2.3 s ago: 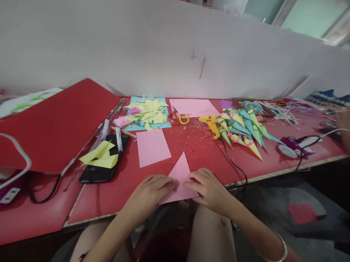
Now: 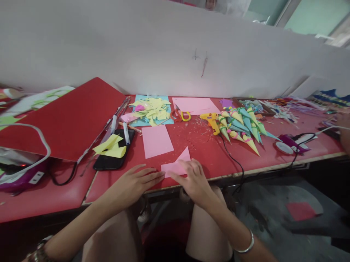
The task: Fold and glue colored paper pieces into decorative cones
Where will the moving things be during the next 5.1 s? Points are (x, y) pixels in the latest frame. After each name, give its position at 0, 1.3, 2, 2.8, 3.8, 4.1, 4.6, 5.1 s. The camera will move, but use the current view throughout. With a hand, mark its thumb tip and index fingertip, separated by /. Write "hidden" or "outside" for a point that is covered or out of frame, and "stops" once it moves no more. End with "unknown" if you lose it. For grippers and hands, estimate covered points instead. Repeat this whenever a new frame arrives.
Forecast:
folded pink paper sheet: (177, 165) (177, 165) (188, 159) (185, 161) (185, 164) (185, 164) (178, 166) (171, 164)
small pink paper strip: hidden hidden hidden hidden (193, 155) (205, 158) (189, 146) (147, 107)
left hand: (148, 184)/(166, 179) (148, 181)/(164, 177) (177, 164)/(177, 157) (179, 164)/(178, 152) (178, 163)/(179, 153) (178, 164)/(179, 154) (183, 150)/(180, 159) (147, 111)/(145, 110)
right hand: (182, 177)/(171, 170) (182, 170)/(175, 162) (188, 146)/(184, 150) (186, 153)/(181, 154) (196, 157)/(192, 157) (207, 156)/(202, 157) (192, 150)/(189, 147) (172, 168)/(178, 149)

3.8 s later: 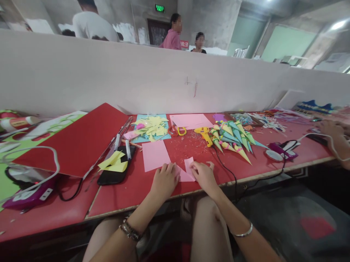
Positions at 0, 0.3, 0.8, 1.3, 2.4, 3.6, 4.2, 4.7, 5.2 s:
folded pink paper sheet: (184, 175) (183, 176) (176, 177) (170, 176) (172, 178) (176, 183) (175, 178) stops
small pink paper strip: (190, 167) (201, 169) (184, 158) (148, 125) (153, 126) stops
left hand: (177, 175)/(177, 165) (176, 176)/(178, 166) (180, 162)/(178, 170) (149, 129)/(147, 128) (164, 190)/(166, 175) (160, 197)/(173, 188) (167, 186)/(167, 187) (165, 183)/(164, 187) (163, 186)/(170, 182)
right hand: (193, 168)/(190, 168) (203, 166)/(199, 168) (187, 161)/(185, 158) (171, 180)/(176, 161) (183, 180)/(176, 164) (191, 189)/(183, 190) (185, 180)/(188, 187) (185, 176)/(187, 183) (183, 177)/(186, 183)

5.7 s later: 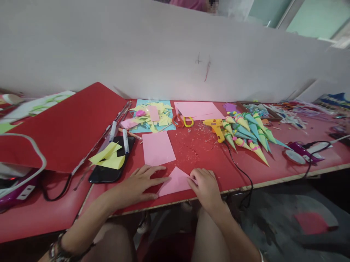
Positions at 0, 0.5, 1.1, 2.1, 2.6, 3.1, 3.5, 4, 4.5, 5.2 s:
folded pink paper sheet: (177, 183) (179, 179) (178, 182) (169, 195) (164, 183) (161, 175) (166, 153) (165, 152) (166, 144) (167, 153)
left hand: (156, 194)/(172, 179) (157, 193)/(171, 178) (158, 195)/(172, 179) (166, 190)/(162, 197) (148, 181)/(146, 187) (160, 161)/(156, 167) (140, 146)/(147, 144) (163, 154)/(162, 154) (169, 160)/(173, 153) (157, 153)/(157, 160)
right hand: (188, 176)/(191, 181) (168, 204)/(160, 195) (204, 196)/(195, 188) (174, 189)/(171, 192) (190, 166)/(184, 162) (167, 164)/(166, 171) (183, 151)/(180, 159) (169, 167)/(175, 145) (181, 155)/(176, 157) (183, 158)/(186, 143)

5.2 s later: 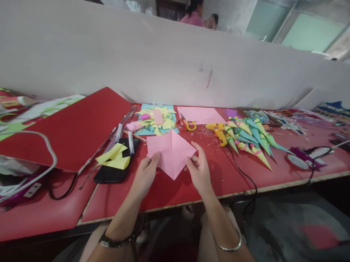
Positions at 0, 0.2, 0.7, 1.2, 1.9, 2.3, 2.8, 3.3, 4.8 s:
folded pink paper sheet: (172, 154) (166, 156) (172, 156) (174, 152) (178, 156) (179, 157) (177, 160) (172, 169) (171, 169)
left hand: (163, 153)/(162, 161) (155, 153)/(155, 156) (168, 166)/(169, 148) (173, 158)/(171, 155) (174, 163)/(173, 166) (175, 165)/(171, 171) (172, 171)/(174, 169) (179, 167)/(179, 170) (177, 164)/(179, 181)
right hand: (187, 159)/(190, 145) (190, 166)/(178, 155) (189, 157)/(186, 162) (185, 158)/(188, 151) (179, 164)/(177, 165) (178, 163)/(177, 164) (178, 166)/(175, 166) (173, 172)/(167, 168) (180, 162)/(178, 168)

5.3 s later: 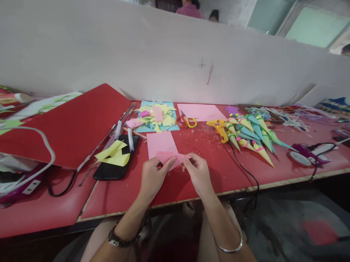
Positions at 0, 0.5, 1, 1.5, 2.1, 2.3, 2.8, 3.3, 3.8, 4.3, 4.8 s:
folded pink paper sheet: (171, 159) (171, 160) (177, 162) (174, 168) (169, 171) (167, 168) (175, 157) (173, 161) (175, 165) (179, 162) (173, 160)
left hand: (173, 158)/(171, 168) (173, 160)/(168, 171) (173, 162)/(168, 171) (173, 162)/(161, 173) (165, 156)/(157, 171) (163, 155)/(157, 169) (171, 158)/(167, 174) (168, 160)/(163, 178) (169, 164)/(167, 178) (173, 163)/(167, 177) (169, 157)/(165, 176)
right hand: (182, 158)/(182, 164) (180, 160)/(179, 168) (181, 158)/(178, 170) (176, 164)/(176, 174) (171, 167)/(176, 177) (170, 169)/(173, 177) (180, 159)/(176, 167) (175, 173)/(169, 164) (177, 170)/(173, 168) (181, 162)/(183, 154) (185, 165)/(170, 161)

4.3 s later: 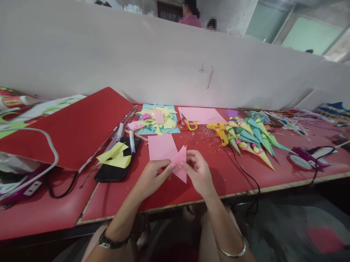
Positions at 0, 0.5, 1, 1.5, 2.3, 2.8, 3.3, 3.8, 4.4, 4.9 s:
folded pink paper sheet: (180, 164) (174, 162) (180, 159) (180, 160) (180, 170) (180, 173) (180, 171) (177, 160) (175, 167) (179, 165)
left hand: (175, 165)/(168, 179) (170, 159)/(167, 178) (175, 163)/(174, 179) (177, 167)/(172, 180) (177, 177)/(171, 188) (176, 179)/(171, 189) (177, 177)/(169, 189) (176, 169)/(172, 180) (171, 160)/(167, 173) (171, 157)/(174, 164)
right hand: (182, 164)/(184, 156) (187, 167)/(172, 163) (183, 162)/(181, 165) (179, 165)/(177, 159) (175, 173)/(175, 173) (175, 170)/(174, 176) (193, 155)/(185, 161) (178, 164)/(181, 174) (173, 167)/(175, 180) (182, 160)/(180, 175)

